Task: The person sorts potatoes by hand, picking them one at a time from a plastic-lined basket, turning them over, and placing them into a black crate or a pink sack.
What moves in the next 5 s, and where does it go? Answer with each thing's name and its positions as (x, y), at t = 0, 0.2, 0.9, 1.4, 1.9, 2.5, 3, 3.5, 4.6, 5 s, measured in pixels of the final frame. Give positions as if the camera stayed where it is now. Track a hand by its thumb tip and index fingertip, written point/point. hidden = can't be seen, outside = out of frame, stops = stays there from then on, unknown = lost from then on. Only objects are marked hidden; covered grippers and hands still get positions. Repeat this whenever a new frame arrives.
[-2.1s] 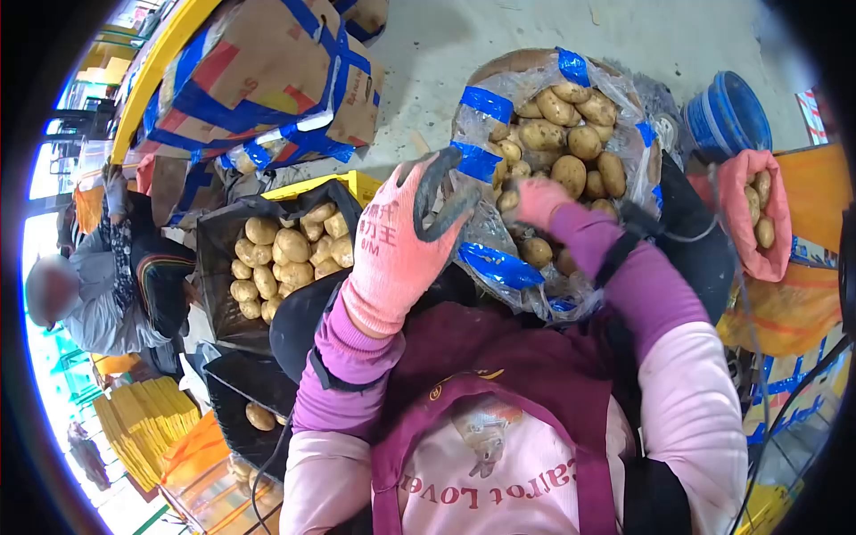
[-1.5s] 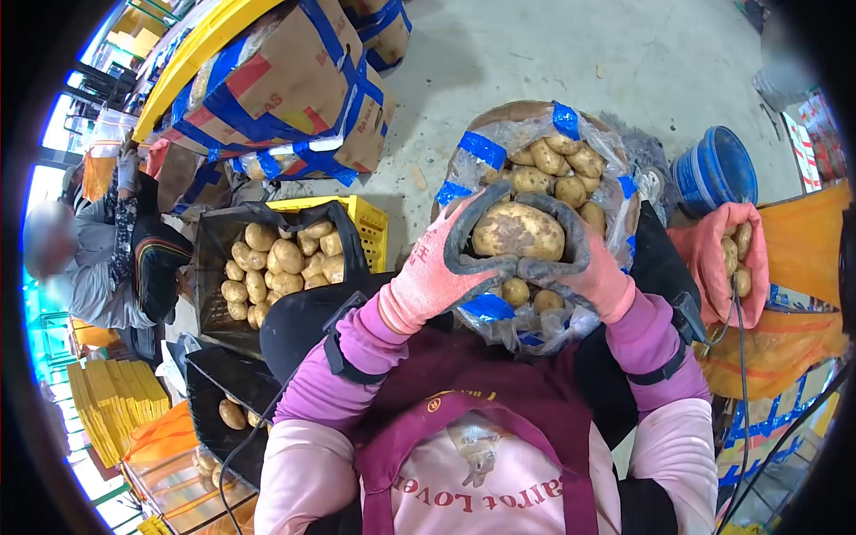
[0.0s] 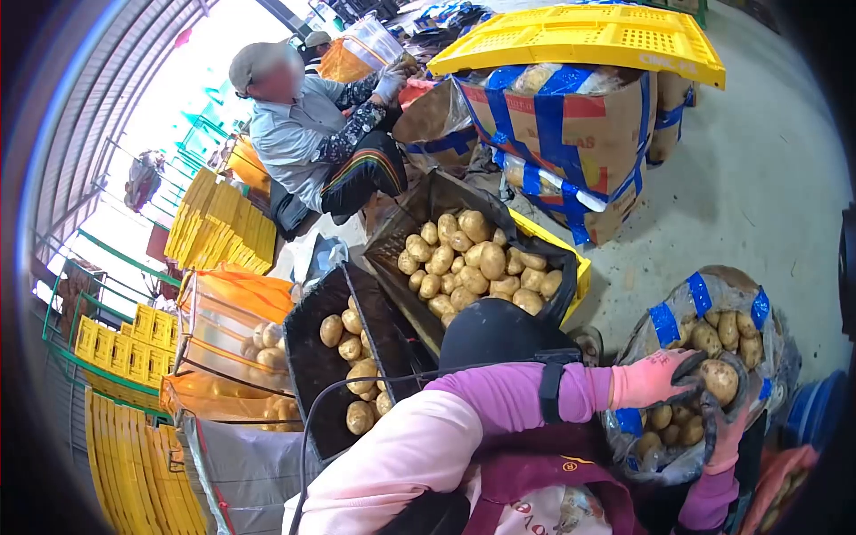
large oval dirt-patched potato: (718, 381) (718, 381) (715, 380) (716, 364) (718, 377) (718, 371) (715, 381) (721, 377) (708, 370) (710, 379)
left hand: (690, 388)/(697, 353) (690, 362)/(695, 343) (693, 361)/(704, 339) (704, 380)/(721, 331) (687, 370)/(698, 365) (686, 376)/(696, 365) (690, 361)/(693, 360) (682, 374)/(693, 347) (680, 393)/(717, 343) (705, 379)/(710, 370)
right hand: (708, 398)/(734, 366) (720, 398)/(736, 364) (701, 405)/(734, 356) (712, 398)/(739, 355) (710, 390)/(717, 368) (720, 380)/(713, 362) (707, 401)/(719, 364) (714, 397)/(729, 356) (726, 391)/(736, 360) (746, 387)/(740, 349)

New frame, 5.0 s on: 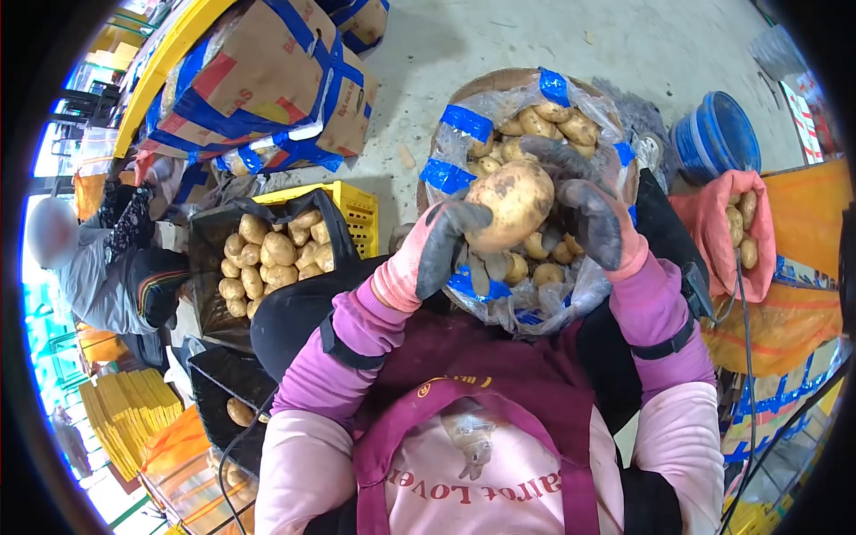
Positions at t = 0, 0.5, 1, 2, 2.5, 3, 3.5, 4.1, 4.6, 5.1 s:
large oval dirt-patched potato: (508, 206) (510, 208) (503, 203) (517, 192) (519, 183) (508, 200) (515, 189) (492, 188) stops
left hand: (494, 215)/(509, 193) (505, 248)/(494, 171) (498, 246)/(488, 170) (469, 205)/(475, 171) (488, 210)/(493, 177) (482, 210)/(477, 162) (491, 206)/(485, 165) (486, 201)/(479, 146) (500, 228)/(459, 163) (492, 235)/(470, 150)
right hand: (568, 182)/(529, 146) (557, 186)/(521, 178) (547, 209)/(535, 163) (551, 183)/(523, 172) (543, 180)/(526, 163) (529, 206)/(512, 179) (515, 226)/(525, 168) (521, 229)/(529, 158) (526, 223)/(529, 167) (530, 208)/(530, 173)

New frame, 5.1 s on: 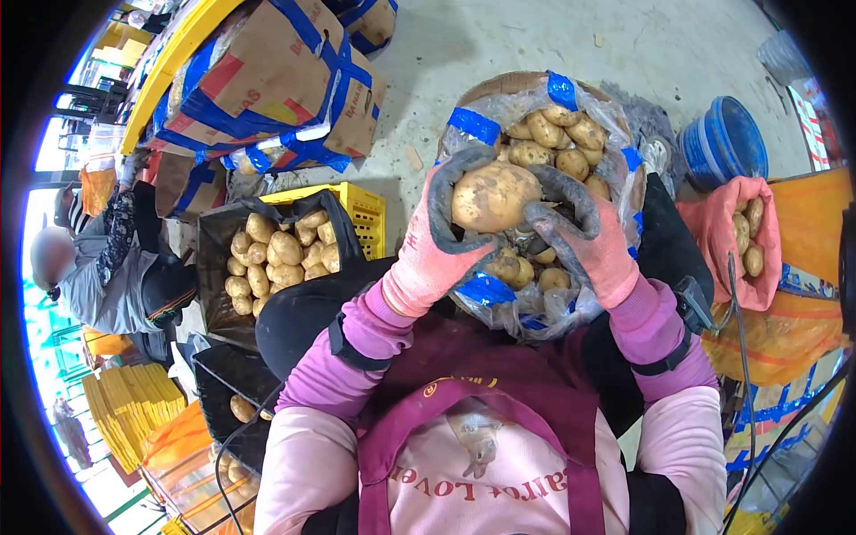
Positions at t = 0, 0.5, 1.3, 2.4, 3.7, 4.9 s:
large oval dirt-patched potato: (496, 197) (496, 208) (532, 201) (499, 215) (526, 205) hidden
left hand: (497, 241)/(476, 156) (501, 259)/(477, 165) (489, 218)/(484, 170) (447, 180)/(468, 165) (461, 190)/(456, 153) (267, 286)/(263, 291)
right hand: (535, 215)/(536, 179) (555, 217)/(542, 190) (553, 203)/(537, 171) (529, 257)/(525, 189) (556, 186)/(517, 189) (532, 233)/(525, 221)

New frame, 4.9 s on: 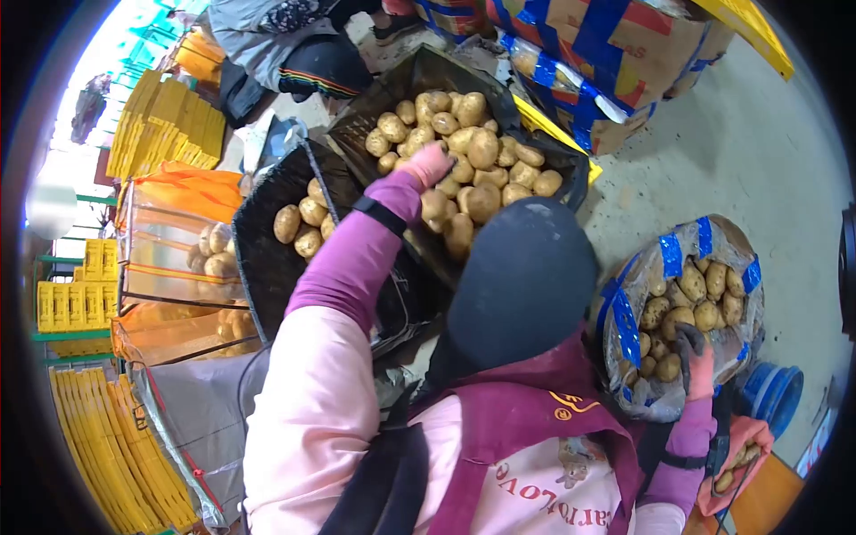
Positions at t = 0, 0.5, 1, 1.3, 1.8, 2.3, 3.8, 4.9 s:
long knobbly potato: hidden hidden hidden (714, 315) (727, 332) (725, 312) (762, 335) (714, 376)
gray-purple wiping rag: (767, 351) (767, 351) (767, 351) (767, 351) (767, 351) (767, 351) (751, 367) (731, 379)
left hand: (458, 161)/(442, 159) (708, 326)/(728, 308) (687, 298)/(719, 280) (701, 283)/(720, 258) (726, 341)/(740, 320) (725, 317)/(733, 296) (765, 338)/(766, 334) (725, 385)/(736, 366)
right hand: (681, 339)/(681, 327) (664, 341)/(672, 338) (620, 323)/(634, 320) (696, 326)/(717, 300) (743, 352)/(747, 334) (775, 348)/(782, 341) (779, 358)/(776, 347) (724, 371)/(732, 373)

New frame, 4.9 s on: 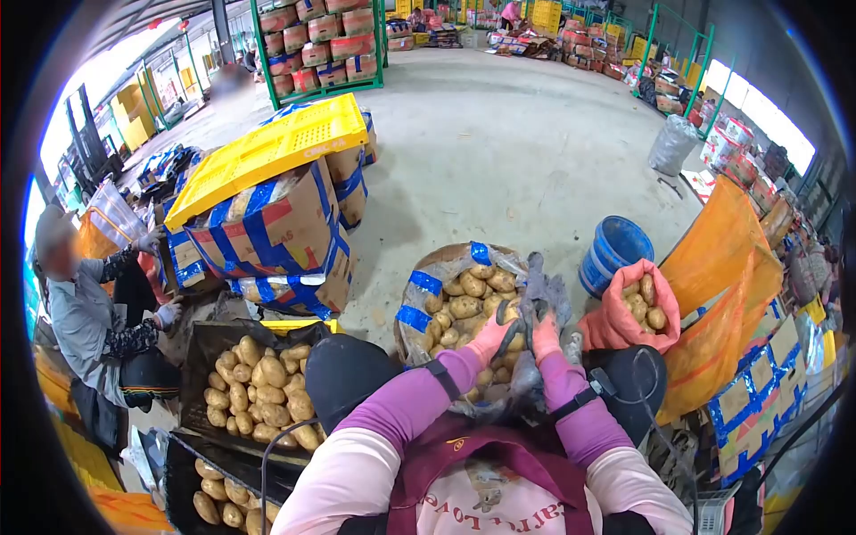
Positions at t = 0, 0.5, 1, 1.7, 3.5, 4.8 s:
long knobbly potato: (510, 325) (522, 305) (505, 299) (525, 299) (506, 279) (258, 376)
gray-purple wiping rag: (542, 305) (533, 297) (542, 299) (545, 296) (530, 281) (562, 294)
left hand: (521, 318)/(517, 302) (527, 327)/(501, 290) (499, 286)/(512, 284) (519, 327)/(512, 273) (509, 276)/(503, 259) (236, 360)/(239, 353)
right hand: (526, 311)/(538, 303) (544, 303)/(530, 296) (530, 296)/(531, 286) (530, 293)/(525, 283) (536, 276)/(533, 256) (571, 251)/(578, 244)

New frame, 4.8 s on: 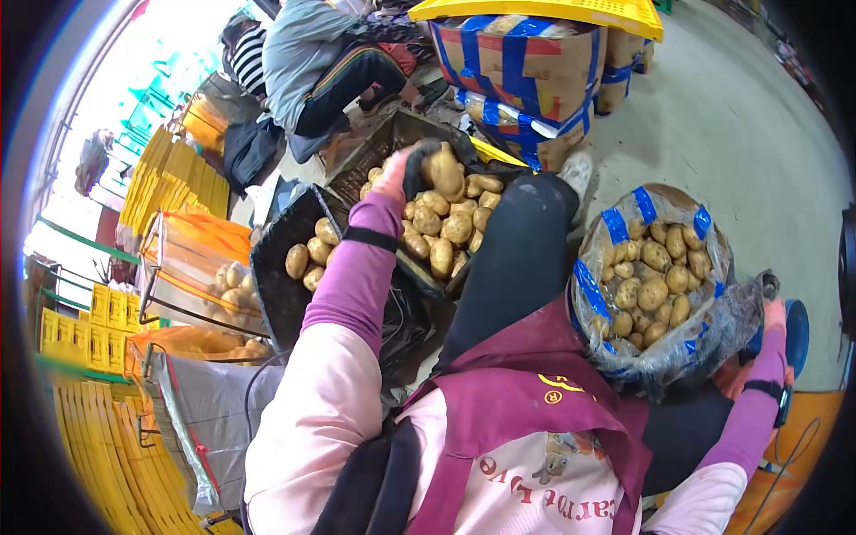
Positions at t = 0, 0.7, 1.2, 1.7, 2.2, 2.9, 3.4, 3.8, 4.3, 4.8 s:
large round smooth potato: hidden hidden hidden (654, 279) (690, 272) (703, 244) (701, 250) (700, 246) (685, 264) (685, 270)
gray-purple wiping rag: (725, 325) (711, 287) (724, 325) stops
left hand: (431, 146)/(439, 143) (541, 134)/(544, 130) (647, 314)/(659, 291) (664, 274)/(672, 248) (683, 293)/(697, 248) (695, 264)/(697, 213) (692, 276)/(700, 216) (692, 278)/(696, 216) (691, 277)/(691, 227) (675, 231)/(682, 234)
right hand: (762, 296)/(770, 296) (706, 260)/(713, 251) (643, 302)/(646, 284) (647, 274)/(652, 261) (730, 287)/(696, 262) (688, 283)/(725, 249) (719, 278)/(708, 257) (705, 278)/(725, 249) (710, 280)/(683, 265) (709, 282)/(688, 260)

